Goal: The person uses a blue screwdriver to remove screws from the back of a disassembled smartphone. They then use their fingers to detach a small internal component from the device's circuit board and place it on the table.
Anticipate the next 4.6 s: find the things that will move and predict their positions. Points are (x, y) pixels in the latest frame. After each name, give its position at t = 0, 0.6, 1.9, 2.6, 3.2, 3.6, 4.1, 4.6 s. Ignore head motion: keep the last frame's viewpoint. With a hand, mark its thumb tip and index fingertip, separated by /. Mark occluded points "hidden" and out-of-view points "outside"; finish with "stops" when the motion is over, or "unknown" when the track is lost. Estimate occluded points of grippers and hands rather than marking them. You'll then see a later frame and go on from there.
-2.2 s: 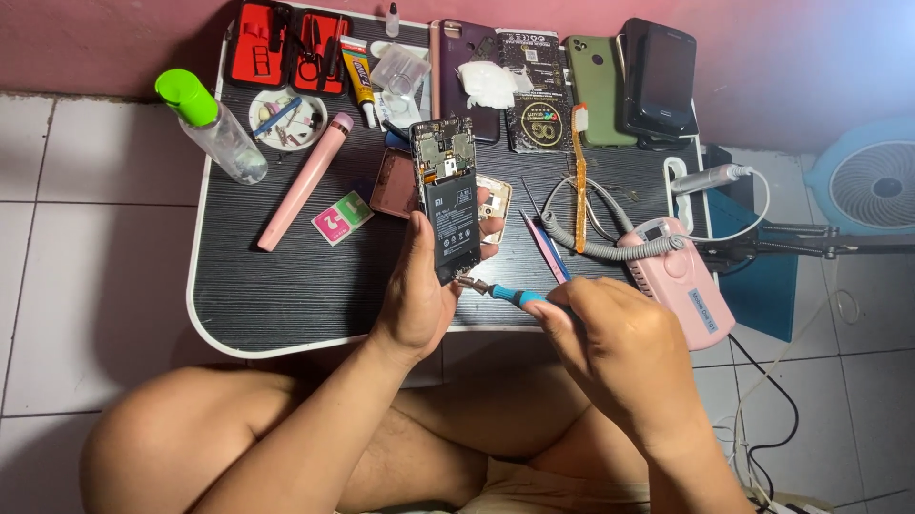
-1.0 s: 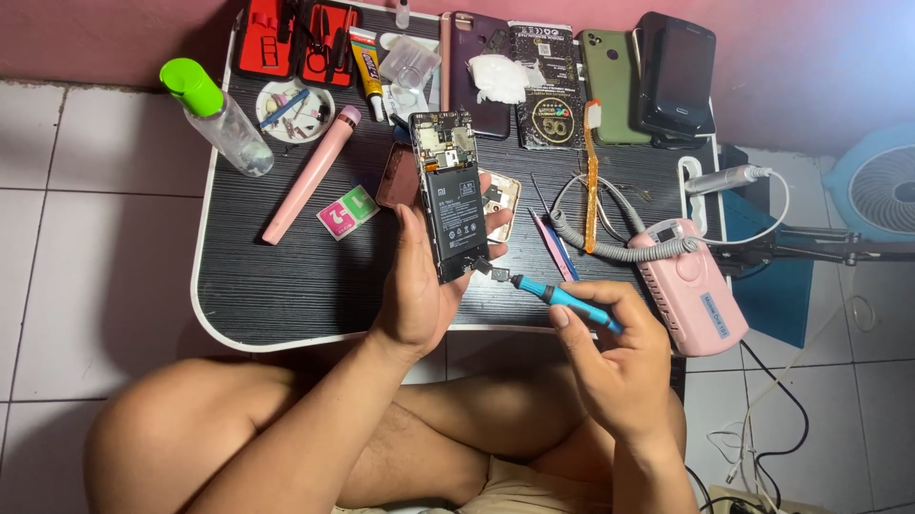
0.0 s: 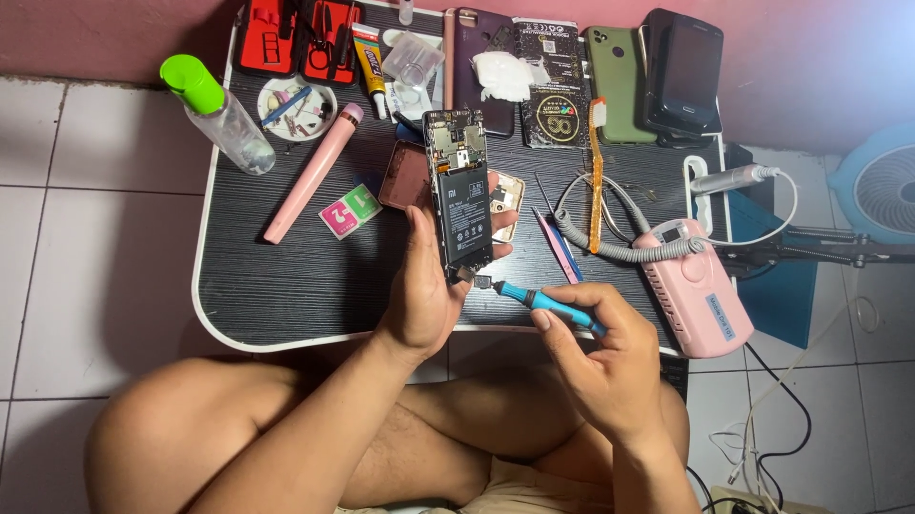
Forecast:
opened smartphone with exposed battery: (460, 193) (466, 195) (459, 194) (461, 196) (464, 198) (362, 142) (295, 121) (320, 125)
blue screwdriver: (536, 300) (531, 299) (523, 298) (509, 298) (526, 293) (632, 210) (524, 160) (510, 166)
left hand: (412, 209)/(481, 176) (404, 211)/(488, 185) (384, 216)/(482, 185) (384, 218)/(480, 187) (383, 213)/(489, 190) (378, 214)/(373, 122) (313, 158)/(297, 97) (327, 157)/(238, 81)
right hand: (542, 314)/(548, 298) (546, 328)/(561, 298) (522, 324)/(546, 284) (520, 308)/(571, 337) (524, 307)/(548, 295) (645, 218)/(641, 191) (493, 187)/(556, 130) (482, 192)/(534, 141)

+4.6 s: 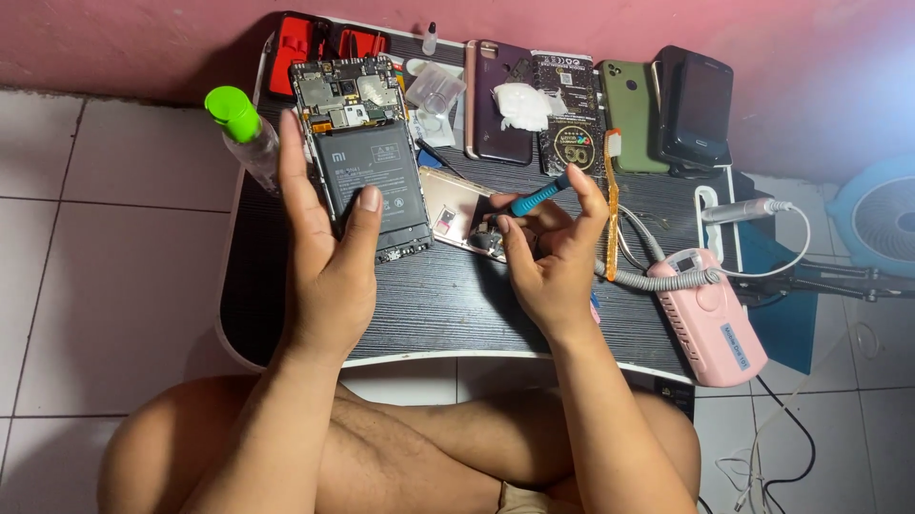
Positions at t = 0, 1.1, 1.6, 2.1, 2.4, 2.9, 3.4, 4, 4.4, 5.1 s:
opened smartphone with exposed battery: (362, 158) (475, 229) (493, 226) (495, 227) (496, 227) (493, 228) (519, 215) (517, 237) (522, 239) (527, 238)
blue screwdriver: (538, 198) (612, 241) (625, 249) (624, 250) (622, 248) (634, 252) (639, 256) (598, 286) stops
left hand: (368, 190)/(286, 116) (504, 266)/(499, 257) (515, 269)/(515, 262) (516, 271)/(518, 261) (516, 273)/(519, 259) (482, 254)/(455, 202) (495, 264)/(478, 214) (490, 266)/(495, 216) (500, 272)/(505, 224) (506, 270)/(508, 222)
right hand: (508, 222)/(563, 175) (585, 249)/(691, 223) (594, 259)/(703, 230) (598, 259)/(706, 229) (599, 259)/(704, 229) (608, 261)/(712, 235) (617, 264)/(719, 240) (574, 293)/(692, 299) (566, 287)/(681, 304) (563, 287)/(679, 302)

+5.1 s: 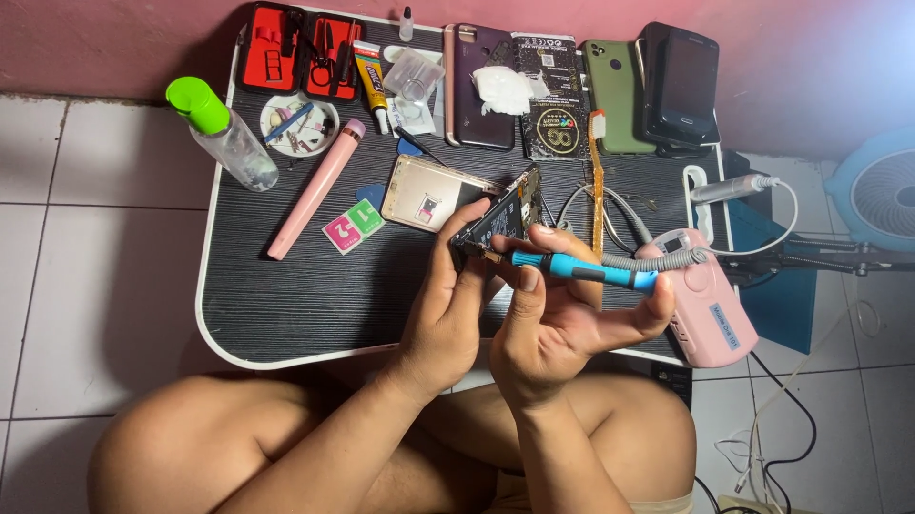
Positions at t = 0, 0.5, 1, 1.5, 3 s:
opened smartphone with exposed battery: (500, 221) (508, 227) (512, 229) (517, 233) (505, 223)
blue screwdriver: (562, 266) (552, 292) (549, 307) (551, 309) (540, 309)
left hand: (480, 254)/(482, 206) (476, 264)/(490, 222) (484, 269)/(494, 229) (480, 262)/(492, 232) (471, 262)/(483, 235)
right hand: (535, 270)/(647, 279) (574, 300)/(599, 308) (562, 339)/(579, 300) (554, 330)/(571, 296) (549, 320)/(565, 321)

